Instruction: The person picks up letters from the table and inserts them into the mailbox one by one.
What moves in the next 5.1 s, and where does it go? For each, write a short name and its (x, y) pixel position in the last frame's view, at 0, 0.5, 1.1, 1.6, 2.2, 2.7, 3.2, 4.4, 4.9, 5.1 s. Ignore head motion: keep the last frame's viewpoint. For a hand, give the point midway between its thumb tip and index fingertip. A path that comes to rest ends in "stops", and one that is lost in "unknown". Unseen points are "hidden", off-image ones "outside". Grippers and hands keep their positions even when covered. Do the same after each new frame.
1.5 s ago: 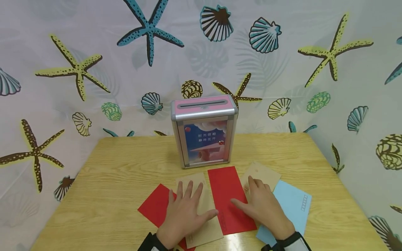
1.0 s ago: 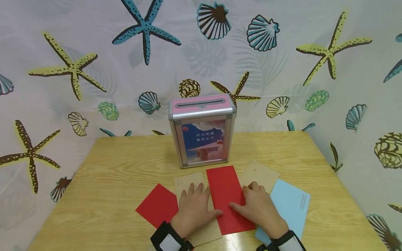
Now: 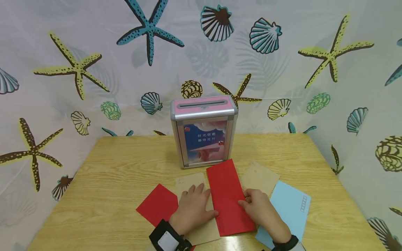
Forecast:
red envelope: (229, 197) (225, 185) (213, 172) (205, 141) (205, 88) (211, 84) (205, 79) (203, 95) (204, 99) (203, 100)
left hand: (214, 198) (212, 183) (200, 174) (190, 147) (189, 101) (191, 87) (189, 91) (188, 92) (192, 96) (190, 96)
right hand: (239, 197) (237, 189) (228, 191) (220, 166) (226, 115) (221, 100) (221, 99) (222, 93) (223, 93) (220, 96)

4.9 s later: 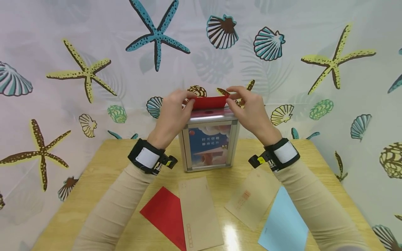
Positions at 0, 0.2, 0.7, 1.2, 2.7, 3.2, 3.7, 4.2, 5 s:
left hand: (197, 99) (195, 100) (198, 109) (195, 146) (199, 206) (191, 188) (192, 189) (187, 182) (185, 178)
right hand: (227, 98) (224, 101) (227, 105) (236, 143) (220, 208) (213, 218) (212, 221) (211, 222) (215, 217)

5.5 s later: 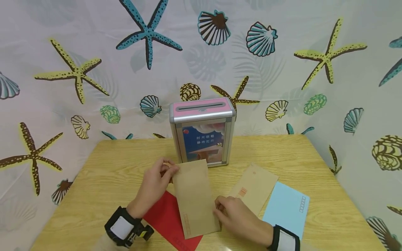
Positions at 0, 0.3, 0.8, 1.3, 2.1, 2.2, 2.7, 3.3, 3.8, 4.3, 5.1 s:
brown paper envelope: (196, 199) (199, 175) (207, 142) (206, 139) (209, 102) (209, 102) (207, 96) (207, 96) (206, 93) (206, 94) (202, 93)
left hand: (179, 164) (185, 161) (191, 172) (185, 159) (185, 111) (186, 109) (186, 104) (187, 103) (186, 104) (186, 103) (185, 95)
right hand: (214, 205) (216, 186) (221, 159) (221, 145) (226, 99) (226, 97) (226, 98) (227, 99) (225, 100) (226, 96) (224, 88)

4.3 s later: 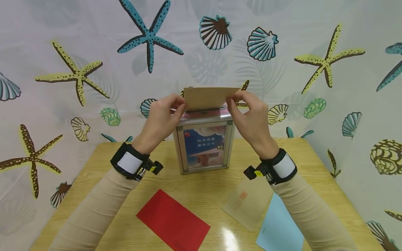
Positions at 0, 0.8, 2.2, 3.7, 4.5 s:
left hand: (188, 107) (187, 98) (196, 144) (200, 202) (177, 189)
right hand: (227, 100) (225, 91) (224, 141) (223, 203) (192, 209)

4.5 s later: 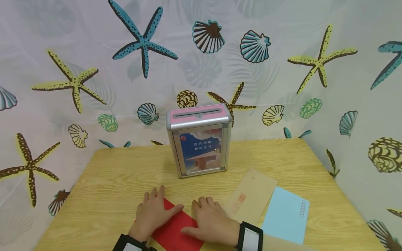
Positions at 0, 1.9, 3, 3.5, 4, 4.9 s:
red envelope: (174, 227) (173, 207) (176, 160) (179, 143) (181, 106) (198, 95)
left hand: (175, 193) (156, 178) (176, 170) (176, 151) (177, 117) (189, 99)
right hand: (190, 213) (199, 202) (203, 177) (203, 166) (208, 132) (214, 110)

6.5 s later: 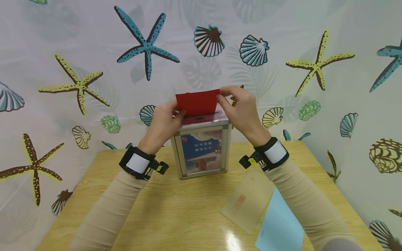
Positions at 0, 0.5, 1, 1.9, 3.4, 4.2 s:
red envelope: (198, 102) (199, 108) (200, 112) hidden hidden hidden
left hand: (188, 108) (188, 108) (188, 113) (216, 190) (240, 204) (236, 211)
right hand: (218, 97) (217, 102) (215, 110) (229, 184) (265, 186) (266, 188)

